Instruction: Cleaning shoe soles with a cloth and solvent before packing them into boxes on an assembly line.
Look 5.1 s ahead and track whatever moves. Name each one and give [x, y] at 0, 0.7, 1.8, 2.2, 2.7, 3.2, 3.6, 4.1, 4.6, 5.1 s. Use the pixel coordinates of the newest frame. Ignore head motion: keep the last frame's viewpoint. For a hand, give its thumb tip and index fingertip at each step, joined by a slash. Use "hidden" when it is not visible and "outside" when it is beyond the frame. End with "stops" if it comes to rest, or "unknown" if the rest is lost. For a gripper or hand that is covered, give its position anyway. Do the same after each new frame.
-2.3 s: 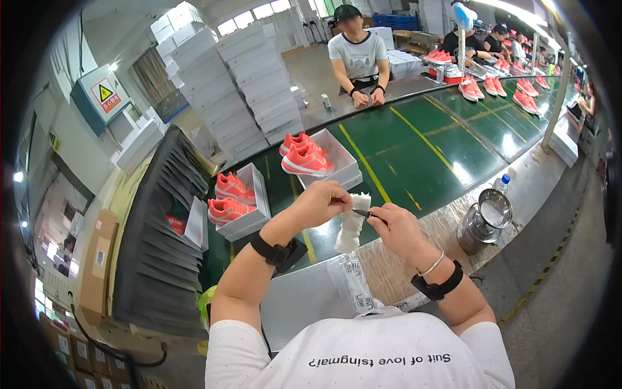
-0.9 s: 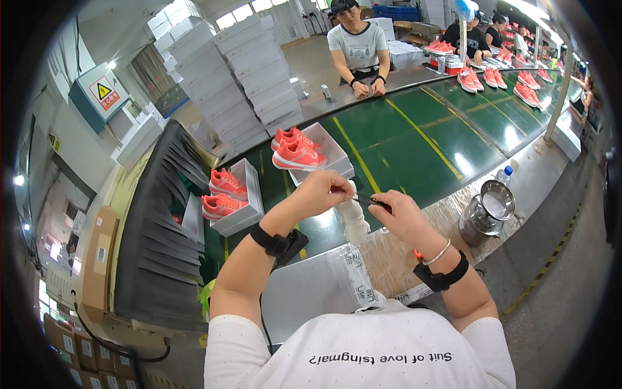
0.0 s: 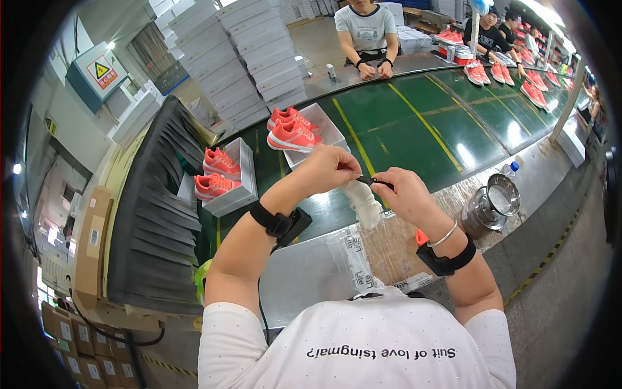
white cleaning cloth: [364, 204] [354, 198] [353, 199] [360, 197] [363, 200] [360, 202] [341, 199] [334, 197] [333, 197] [335, 208]
black thread snips: [372, 181] [369, 185] [382, 191] [374, 186] [373, 187] [366, 190] [392, 206] [402, 241] [395, 240] [385, 224]
left hand: [352, 177]/[356, 173] [352, 173]/[352, 171] [351, 172]/[352, 170] [358, 170]/[357, 167] [358, 172]/[360, 170] [356, 174]/[355, 173] [330, 192]/[329, 191] [286, 215]/[286, 210] [340, 208]/[336, 205] [332, 203]/[328, 203]
right hand: [375, 187]/[376, 182] [374, 193]/[374, 185] [384, 198]/[385, 188] [377, 193]/[378, 186] [377, 192]/[378, 189] [372, 194]/[374, 190] [392, 209]/[394, 207] [400, 246]/[403, 245] [393, 243]/[396, 241] [387, 228]/[387, 225]

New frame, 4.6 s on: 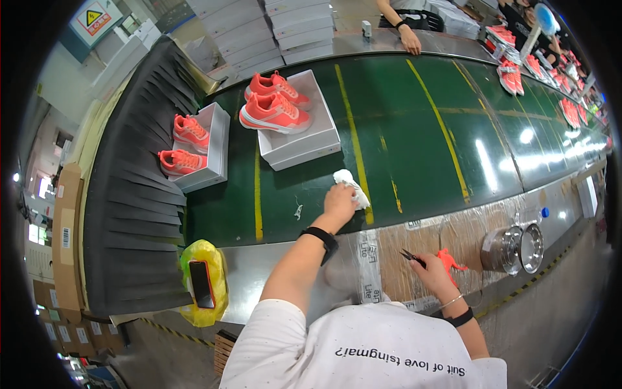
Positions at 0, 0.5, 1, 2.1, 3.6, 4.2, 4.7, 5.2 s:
white cleaning cloth: [353, 190] [355, 208] [382, 241] [387, 249] [391, 244] [380, 250] [380, 255] [380, 255]
black thread snips: [414, 258] [410, 243] [398, 248] [402, 255] [406, 252] [422, 254] [472, 239] [473, 236]
left hand: [356, 202]/[353, 197] [350, 199]/[346, 196] [372, 239]/[366, 238] [386, 247]/[381, 246] [394, 241]/[389, 242] [378, 236]/[373, 236] [273, 210]/[269, 206] [281, 232]/[279, 231]
right hand: [412, 263]/[414, 258] [411, 249]/[412, 242] [398, 254]/[399, 242] [404, 259]/[404, 253] [406, 254]/[406, 252] [418, 258]/[416, 255] [469, 241]/[470, 237] [469, 239]/[474, 233]

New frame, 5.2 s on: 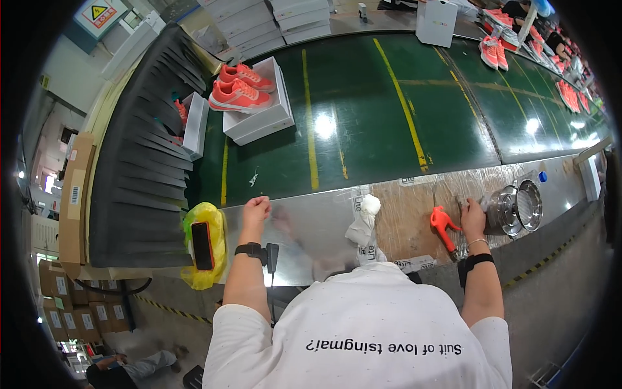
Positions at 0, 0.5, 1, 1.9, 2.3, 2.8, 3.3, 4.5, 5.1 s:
white cleaning cloth: [365, 218] [365, 218] [371, 205] [412, 179] [458, 200] [531, 205] [520, 193] [517, 196] [472, 162]
black thread snips: [466, 203] [457, 212] stops
coral sneaker with white sole: [240, 97] [240, 97] [240, 97] [240, 97] [240, 97] [240, 97] [240, 97] [302, 125] [345, 148]
open white shoebox with lid underneath: [259, 103] [259, 103] [259, 103] [306, 121] [349, 129] [350, 129] [345, 127] [290, 133] [290, 133]
left hand: [267, 199]/[266, 198] [312, 200]/[310, 200] [267, 171]/[265, 169] [336, 156]/[334, 150] [372, 165]/[369, 154] [352, 165]/[354, 147] [330, 176]/[329, 152] [298, 126]/[313, 107] [315, 147]/[335, 143]
right hand: [463, 207]/[468, 201] [394, 225]/[377, 210] [374, 223]/[375, 206] [424, 180]/[407, 174] [460, 215]/[468, 194] [522, 221]/[533, 207] [519, 208]/[522, 193] [518, 213]/[520, 197] [480, 194]/[484, 169]

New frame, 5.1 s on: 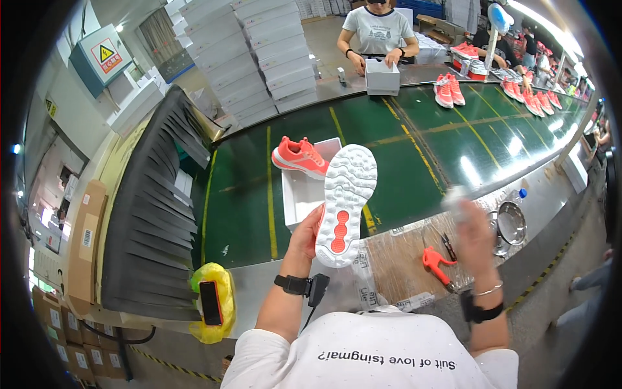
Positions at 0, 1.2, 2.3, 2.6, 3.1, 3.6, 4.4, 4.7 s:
white cleaning cloth: [455, 200] [369, 251] [376, 235] [381, 227] [364, 207] [384, 246] [391, 256] [384, 254]
coral sneaker with white sole: [345, 205] [355, 223] [331, 227] [315, 209] [318, 222] [273, 204] [262, 208] [262, 208]
coral sneaker with white sole: [301, 158] [301, 158] [301, 158] [301, 158] [301, 158] [301, 158] [279, 176] [270, 184]
left hand: [321, 207]/[337, 201] [332, 219]/[352, 215] [310, 221]/[328, 216] [296, 207]/[314, 203] [304, 213]/[313, 214] [268, 216]/[279, 204] [267, 180]/[267, 162] [269, 178]/[267, 175]
right hand: [465, 226]/[465, 205] [392, 270]/[371, 263] [389, 261]/[373, 250] [398, 248]/[385, 229] [380, 231]/[363, 215] [393, 260]/[385, 243] [397, 269]/[391, 253] [395, 268]/[388, 254]

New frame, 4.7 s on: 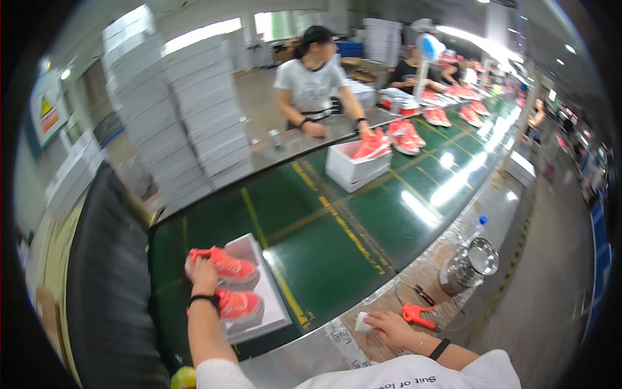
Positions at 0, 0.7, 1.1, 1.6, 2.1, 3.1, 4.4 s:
white cleaning cloth: [363, 322] [324, 333] [329, 310] [326, 341] [326, 359] [392, 282] [381, 316]
coral sneaker with white sole: [224, 265] [320, 285] [347, 311] [352, 314] [348, 308] [349, 304] [246, 297]
left hand: [223, 262]/[220, 258] [284, 287]/[302, 281] [302, 307]/[317, 301] [306, 311]/[318, 306] [304, 311]/[319, 306] [315, 299]/[337, 290] [222, 299]/[227, 293]
right hand: [378, 331]/[368, 320] [349, 337]/[325, 336] [348, 327]/[330, 321] [351, 344]/[332, 342] [349, 356]/[329, 359] [406, 302]/[397, 289] [397, 327]/[384, 316]

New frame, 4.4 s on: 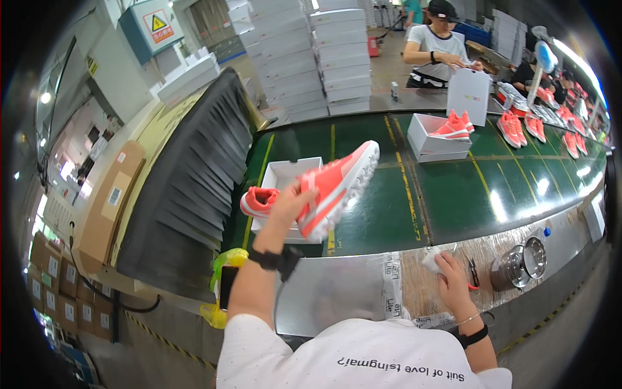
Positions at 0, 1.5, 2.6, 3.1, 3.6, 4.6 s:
white cleaning cloth: [432, 260] [421, 277] [433, 281] [447, 262] [436, 273] [436, 272]
coral sneaker with white sole: [335, 189] [291, 142] stops
open white shoebox with lid underneath: [290, 194] [286, 198] [270, 200] [295, 155] stops
open white shoebox with lid underneath: [438, 139] [438, 139] [438, 139] [438, 139] [427, 136] [418, 155]
left hand: [312, 187]/[317, 187] [311, 228]/[309, 212] [284, 225]/[282, 226] [329, 194]/[323, 194] [416, 158]/[417, 139] [382, 165]/[388, 162]
right hand: [441, 278]/[436, 260] [429, 293]/[428, 275] [441, 293]/[440, 277] [446, 277]/[448, 259] [437, 289]/[437, 274] [437, 288]/[437, 272]

